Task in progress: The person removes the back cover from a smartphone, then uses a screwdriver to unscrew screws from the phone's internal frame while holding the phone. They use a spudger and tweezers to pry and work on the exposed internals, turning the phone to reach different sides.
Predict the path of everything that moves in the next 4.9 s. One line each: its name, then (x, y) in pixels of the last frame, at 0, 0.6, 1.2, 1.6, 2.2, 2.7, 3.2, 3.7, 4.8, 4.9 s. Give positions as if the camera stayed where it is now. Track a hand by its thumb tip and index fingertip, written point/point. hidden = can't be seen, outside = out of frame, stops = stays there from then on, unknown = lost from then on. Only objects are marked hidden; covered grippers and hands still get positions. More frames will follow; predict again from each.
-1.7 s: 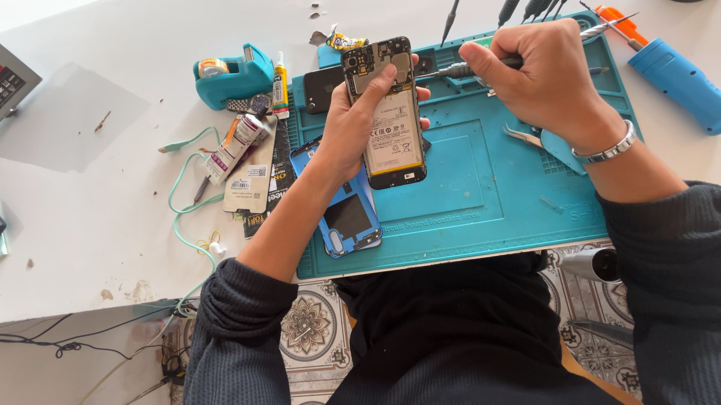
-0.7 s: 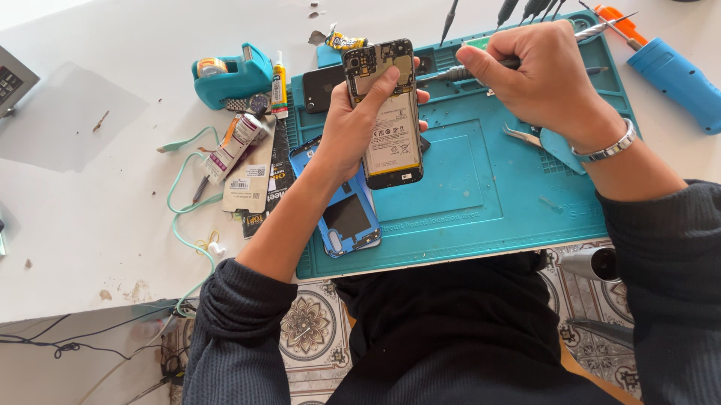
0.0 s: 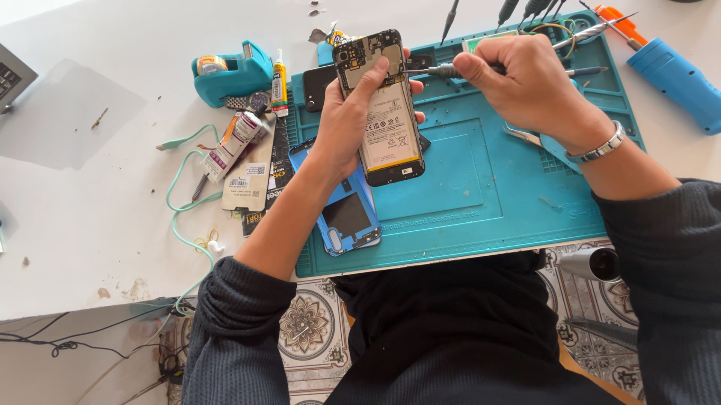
opened smartphone with exposed battery: (380, 109) (379, 106) (376, 98) (381, 105) (405, 123) (417, 131) (404, 129) (404, 124) (389, 122) (384, 116)
grey precision screwdriver: (462, 70) (458, 70) (451, 74) (461, 57) (470, 33) (474, 32) (468, 32) (479, 25) (487, 51) (494, 45)
phone motherboard with metal shields: (370, 58) (367, 56) (360, 47) (369, 55) (397, 75) (409, 89) (392, 82) (395, 77) (378, 75) (369, 69)
left hand: (382, 62)/(405, 54) (403, 82)/(405, 55) (397, 75)/(397, 44) (408, 84)/(409, 53) (395, 87)/(418, 58) (414, 112)/(411, 52) (385, 97)/(407, 59) (371, 92)/(405, 45) (360, 69)/(411, 60) (343, 59)/(397, 50)
right hand: (457, 63)/(497, 80) (454, 68)/(493, 86) (441, 75)/(478, 96) (444, 73)/(483, 89) (431, 88)/(474, 81) (430, 91)/(474, 83) (429, 94)/(467, 79) (428, 89)/(465, 66) (492, 52)/(513, 61) (500, 53)/(520, 57)

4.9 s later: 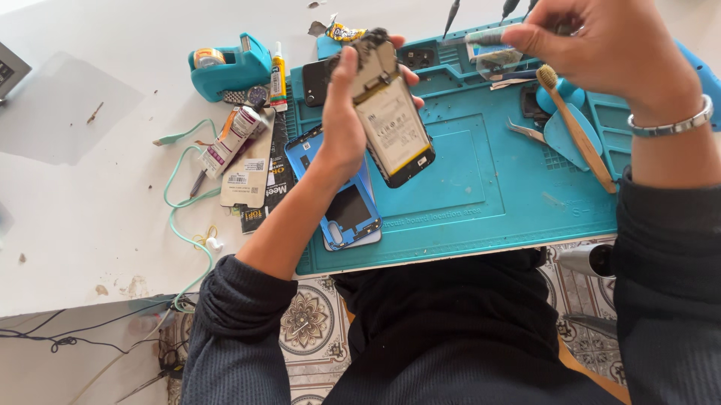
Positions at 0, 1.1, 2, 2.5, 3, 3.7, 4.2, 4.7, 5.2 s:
opened smartphone with exposed battery: (388, 110) (392, 122) (396, 123) (396, 124) stops
grey precision screwdriver: (501, 37) (473, 97) stops
blue spudger: (520, 77) (571, 69) (505, 41) (535, 34) (511, 45) (494, 46) (487, 40) (482, 57) (483, 44)
phone motherboard with metal shields: (373, 61) (386, 73) (392, 75) (393, 76) stops
left hand: (346, 50)/(401, 41) (360, 55)/(420, 63) (371, 57)/(432, 65) (372, 60)/(431, 68) (389, 69)/(433, 68) (392, 75)/(436, 69) (392, 77)/(437, 71) (388, 76)/(435, 71) (365, 67)/(437, 71)
right hand: (508, 45)/(528, 50) (575, 73)/(568, 56) (525, 40)/(510, 29) (508, 50)/(510, 36) (486, 68)/(476, 65) (464, 74)/(455, 61) (467, 58)/(456, 56) (458, 83)/(447, 69) (456, 70)/(447, 63)

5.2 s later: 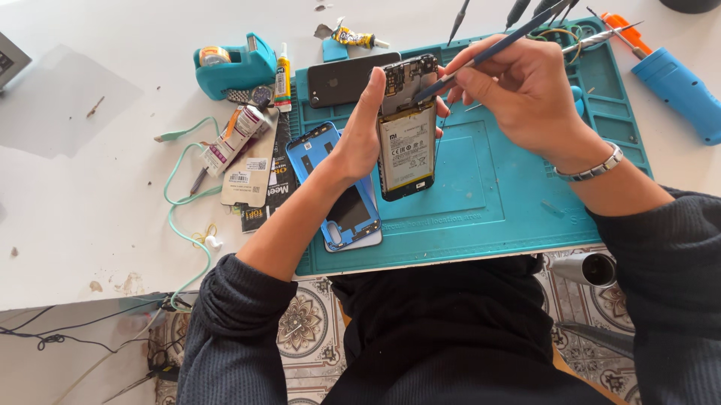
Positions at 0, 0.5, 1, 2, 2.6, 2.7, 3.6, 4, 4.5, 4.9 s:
opened smartphone with exposed battery: (407, 128) (405, 129) (407, 129) (296, 65) (307, 69) (307, 69) (329, 83) (354, 92) (368, 98) (379, 114)
blue spudger: (491, 52) (483, 52) (452, 88) (389, 112) (391, 147) (386, 151) (488, 24) (482, 36) (462, 84) (439, 110)
phone motherboard with metal shields: (408, 81) (405, 82) (408, 82) (408, 128) (400, 138) (396, 147) (385, 164) stops
left hand: (373, 70)/(443, 77) (420, 100)/(447, 76) (424, 101)/(441, 87) (189, 35)/(241, 3) (212, 32)/(286, 5) (213, 32)/(286, 5) (239, 31)/(328, 27) (277, 32)/(359, 39) (298, 31)/(380, 43) (321, 44)/(399, 38)
right hand: (462, 76)/(454, 69) (466, 66)/(461, 45) (451, 87)/(447, 65) (432, 121)/(434, 118) (418, 153)/(428, 135) (415, 163)/(421, 152) outside/(526, 45) (496, 34)/(493, 67) (450, 96)/(466, 101) (434, 125)/(441, 109)

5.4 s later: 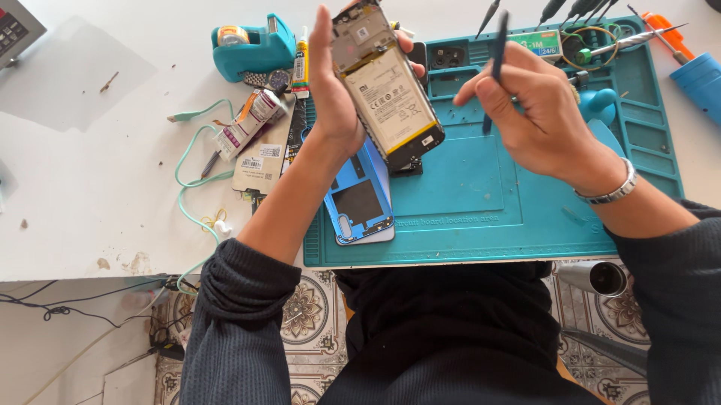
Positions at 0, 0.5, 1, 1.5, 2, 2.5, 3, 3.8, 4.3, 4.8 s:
opened smartphone with exposed battery: (385, 87) (343, 58) (361, 67) (390, 85) (385, 81) (397, 92) (422, 111) (401, 92) stops
grey precision screwdriver: (577, 80) (577, 80) (577, 80) (534, 97) (512, 115) (553, 69) (547, 63) (515, 127) stops
blue spudger: (496, 73) (511, 65) (503, 152) (597, 99) stops
left hand: (315, 16)/(390, 24) (260, 13)/outside (280, 19)/outside (365, 40)/(398, 9) (358, 33)/(392, 10) (381, 49)/(412, 33) (444, 113)/(453, 55) (416, 88)/(418, 37) (413, 86)/(416, 39) (415, 86)/(413, 40)
right hand: (485, 86)/(475, 103) (500, 76)/(502, 80) (516, 152)/(513, 134) (529, 100)/(530, 83) (497, 156)/(507, 122) (520, 81)/(534, 84) (527, 74)/(546, 52) (483, 145)/(484, 126) (485, 140)/(490, 122) (481, 136)/(488, 125)

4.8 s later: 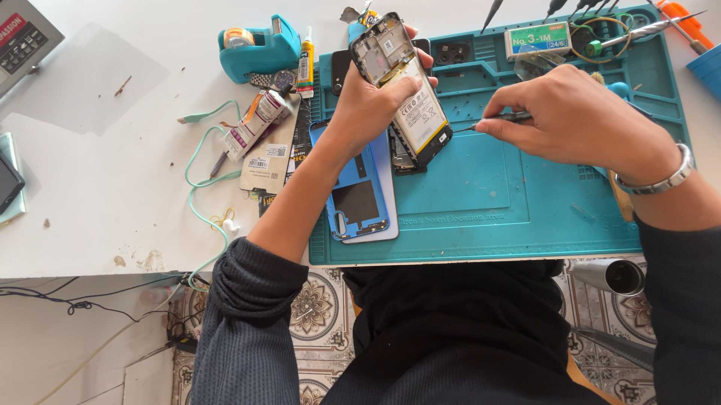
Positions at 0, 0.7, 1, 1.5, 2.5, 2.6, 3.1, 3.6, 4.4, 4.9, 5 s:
grey precision screwdriver: (510, 117) (503, 122) (503, 122) (509, 118) (507, 122) (501, 126) (503, 124) (503, 124) (473, 109) (460, 124) (467, 115)
right hand: (484, 130)/(491, 119) (491, 137)/(498, 105) (489, 135)/(498, 99) (479, 130)/(496, 120) (483, 134)/(507, 87) (485, 146)/(503, 84) (483, 142)/(511, 87) (487, 140)/(509, 87) (461, 135)/(463, 117) (451, 135)/(461, 126) (459, 130)/(471, 124)

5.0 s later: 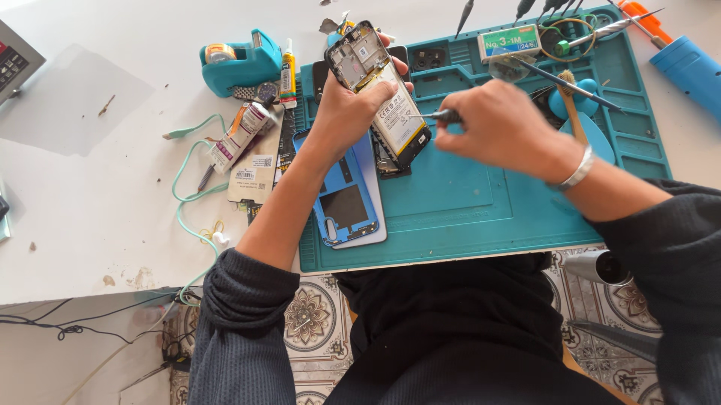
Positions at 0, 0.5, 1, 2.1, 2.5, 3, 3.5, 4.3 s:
grey precision screwdriver: (448, 116) (466, 91) (482, 112) (476, 116) (469, 124) (478, 118) (476, 119) (488, 106)
right hand: (442, 131)/(452, 125) (463, 108)/(461, 91) (468, 128)/(464, 112) (457, 129)/(463, 115) (452, 146)/(457, 110) (477, 136)/(478, 84) (478, 133)/(479, 80) (482, 119)/(492, 99)

